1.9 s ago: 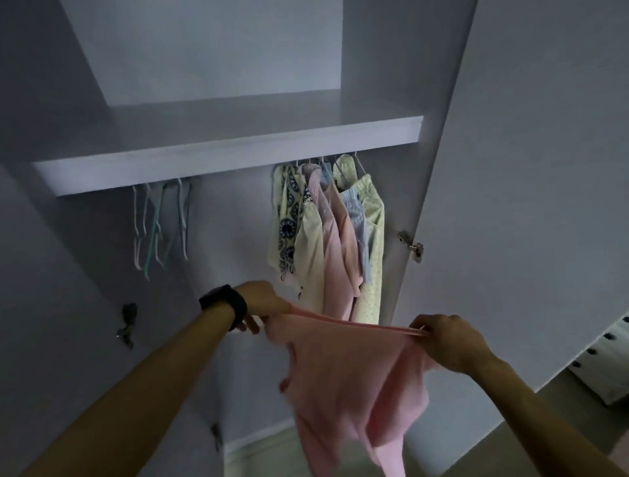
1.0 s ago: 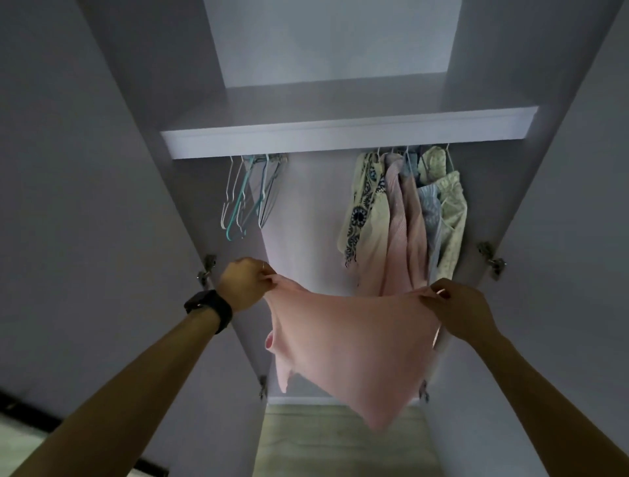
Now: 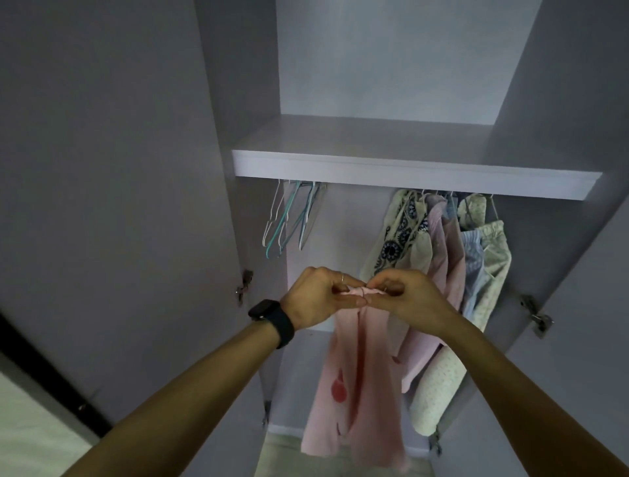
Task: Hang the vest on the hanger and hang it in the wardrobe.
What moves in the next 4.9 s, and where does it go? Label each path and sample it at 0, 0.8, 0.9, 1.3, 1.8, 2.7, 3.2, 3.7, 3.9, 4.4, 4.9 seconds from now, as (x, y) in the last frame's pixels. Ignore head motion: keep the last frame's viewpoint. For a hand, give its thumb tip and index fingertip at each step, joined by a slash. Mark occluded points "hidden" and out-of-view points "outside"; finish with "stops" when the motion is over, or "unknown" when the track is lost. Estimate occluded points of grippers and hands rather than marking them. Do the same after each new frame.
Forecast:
pink sleeveless vest: (359, 379) (314, 346) (300, 336) (251, 320) (242, 337) (235, 337) (232, 334) (234, 349) (242, 346) (352, 428) outside
white wire hanger: (306, 216) (306, 216) (306, 216) (308, 213) (310, 215) (298, 209) (294, 205) (315, 210) (343, 227) (378, 330) (420, 376)
left hand: (365, 302)/(366, 285) (301, 282)/(298, 274) (278, 281)/(276, 273) (220, 253)/(212, 246) (227, 251)/(221, 231) (226, 251)/(219, 230) (226, 254)/(218, 231) (223, 254)/(219, 234) (235, 259)/(234, 250) (356, 357)/(353, 361) (385, 405)/(407, 404)
right hand: (364, 300)/(365, 291) (351, 271)/(349, 267) (340, 260)/(340, 256) (299, 231)/(304, 246) (308, 232)/(304, 238) (283, 231)/(283, 237) (267, 210)/(260, 227) (309, 226)/(304, 236) (340, 262)/(324, 276) (467, 372)/(477, 412) (475, 416)/(448, 416)

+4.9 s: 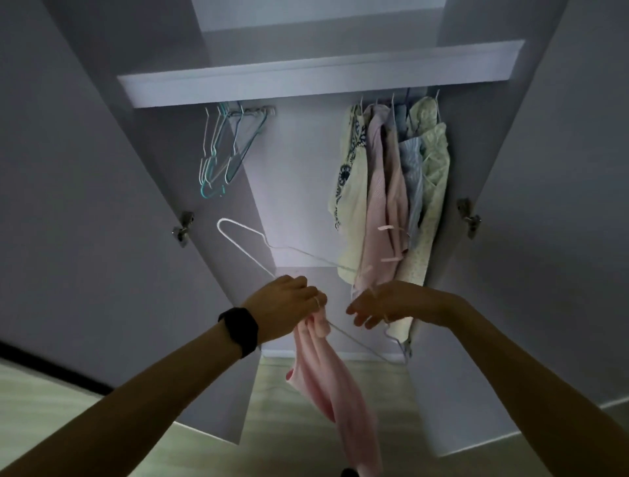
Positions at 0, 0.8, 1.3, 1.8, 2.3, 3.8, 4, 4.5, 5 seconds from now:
pink sleeveless vest: (332, 384) (318, 331) (326, 326) (326, 327) (313, 293) (255, 280) (236, 279) (269, 281) (302, 281)
white wire hanger: (319, 280) (320, 277) (336, 275) (341, 262) (407, 144) (287, 182) (268, 200) (249, 189) (298, 163)
left hand: (295, 311)/(315, 308) (304, 264)/(303, 274) (287, 240)/(279, 247) (302, 235)/(301, 230) (293, 169)/(284, 168) (198, 120)/(200, 110) (152, 133)/(149, 121) (178, 162)/(184, 172) (222, 184)/(223, 194)
right hand: (354, 306)/(347, 312) (305, 299)/(311, 285) (324, 273)/(321, 273) (336, 245)/(333, 252) (450, 152)/(446, 155) (315, 195)/(316, 203) (305, 199)/(315, 209) (256, 173)/(275, 177) (295, 139)/(316, 144)

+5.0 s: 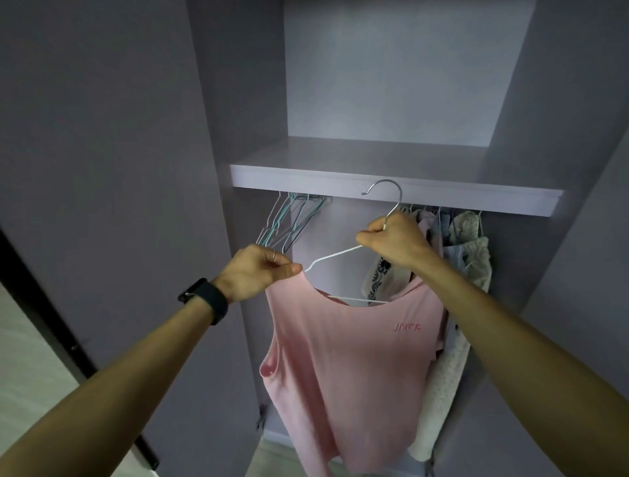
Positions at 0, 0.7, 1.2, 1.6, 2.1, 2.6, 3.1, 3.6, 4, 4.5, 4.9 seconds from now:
pink sleeveless vest: (354, 364) (353, 376) (331, 373) (323, 378) (328, 383) (326, 383) (348, 387) (345, 401) (349, 404) (353, 398) (341, 382)
white wire hanger: (369, 261) (348, 263) (327, 266) (326, 273) (319, 279) (329, 280) (347, 287) (359, 305) (353, 303) (357, 312) (356, 293)
left hand: (302, 265)/(299, 272) (330, 253)/(334, 262) (325, 242)/(328, 258) (331, 253)/(334, 267) (321, 260)/(313, 281) (336, 262)/(337, 276) (282, 295)/(279, 304) (265, 306)/(261, 320) (339, 300)/(339, 299) (350, 297)/(352, 302) (326, 269)/(332, 251)
right hand: (365, 239)/(383, 247) (357, 229)/(359, 241) (398, 277)/(391, 275) (393, 280)/(396, 285) (399, 292)/(401, 295) (348, 276)/(346, 276) (368, 273)/(367, 282) (380, 296)/(380, 304) (373, 297)/(372, 305) (390, 319)/(390, 323) (378, 308)/(380, 318)

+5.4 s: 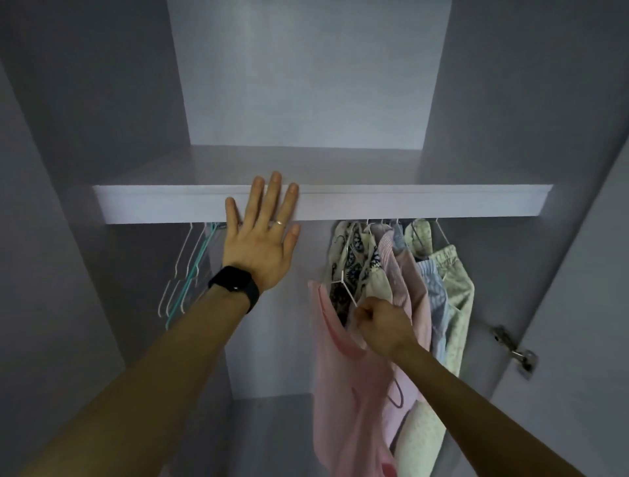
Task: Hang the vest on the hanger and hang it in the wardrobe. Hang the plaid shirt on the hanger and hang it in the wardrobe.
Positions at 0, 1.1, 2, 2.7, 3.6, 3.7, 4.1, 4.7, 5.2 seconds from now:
pink sleeveless vest: (352, 388) (328, 310) (335, 325) stops
white wire hanger: (349, 300) (341, 237) hidden hidden hidden hidden hidden hidden (348, 245)
left hand: (293, 224)/(287, 183) (290, 219)/(287, 186) outside unknown
right hand: (363, 314)/(356, 319) (348, 258)/(350, 259) outside unknown

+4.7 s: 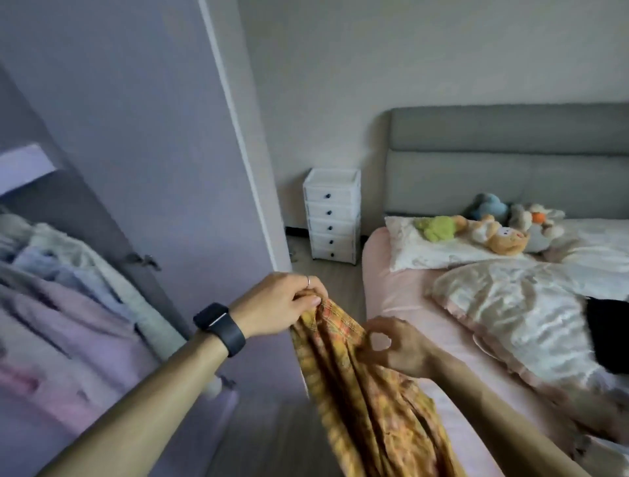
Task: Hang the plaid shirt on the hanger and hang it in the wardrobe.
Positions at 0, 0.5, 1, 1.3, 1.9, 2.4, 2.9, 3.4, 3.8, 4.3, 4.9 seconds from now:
orange-yellow plaid shirt: (374, 403) (157, 374) (41, 414) (21, 469) outside outside outside outside outside outside outside
white wire hanger: outside outside outside outside outside outside outside outside outside outside (70, 463)
left hand: (318, 295)/(327, 301) outside outside outside outside unknown
right hand: (358, 356)/(359, 343) (205, 318)/(210, 312) (89, 292)/(98, 289) outside outside outside outside outside outside (89, 380)/(115, 367) (138, 409)/(140, 418)

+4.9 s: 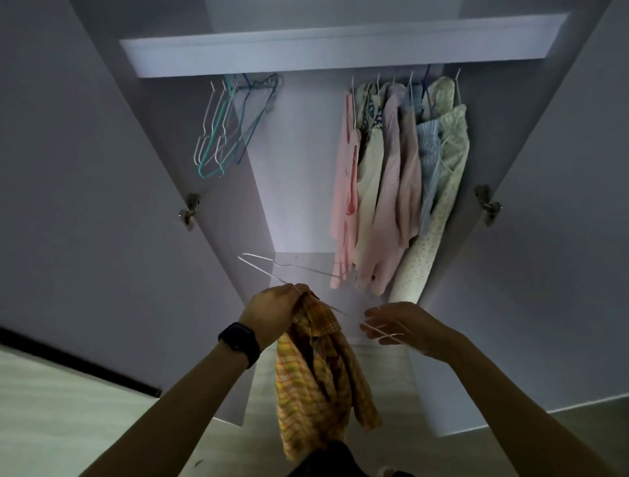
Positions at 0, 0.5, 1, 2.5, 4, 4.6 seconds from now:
orange-yellow plaid shirt: (314, 374) (288, 353) (284, 327) (284, 291) (264, 277) (287, 278)
white wire hanger: (324, 293) (325, 257) (295, 242) (327, 237) (264, 187) (304, 188)
left hand: (300, 303)/(309, 289) (281, 292)/(299, 253) (251, 244)/(250, 237) (301, 212)/(303, 209) (207, 184)/(216, 149) (253, 195)/(264, 162)
right hand: (371, 315)/(365, 317) (345, 232)/(356, 251) (297, 250)/(304, 247) (330, 209)/(336, 228) (347, 143)/(344, 149) (339, 110)/(331, 110)

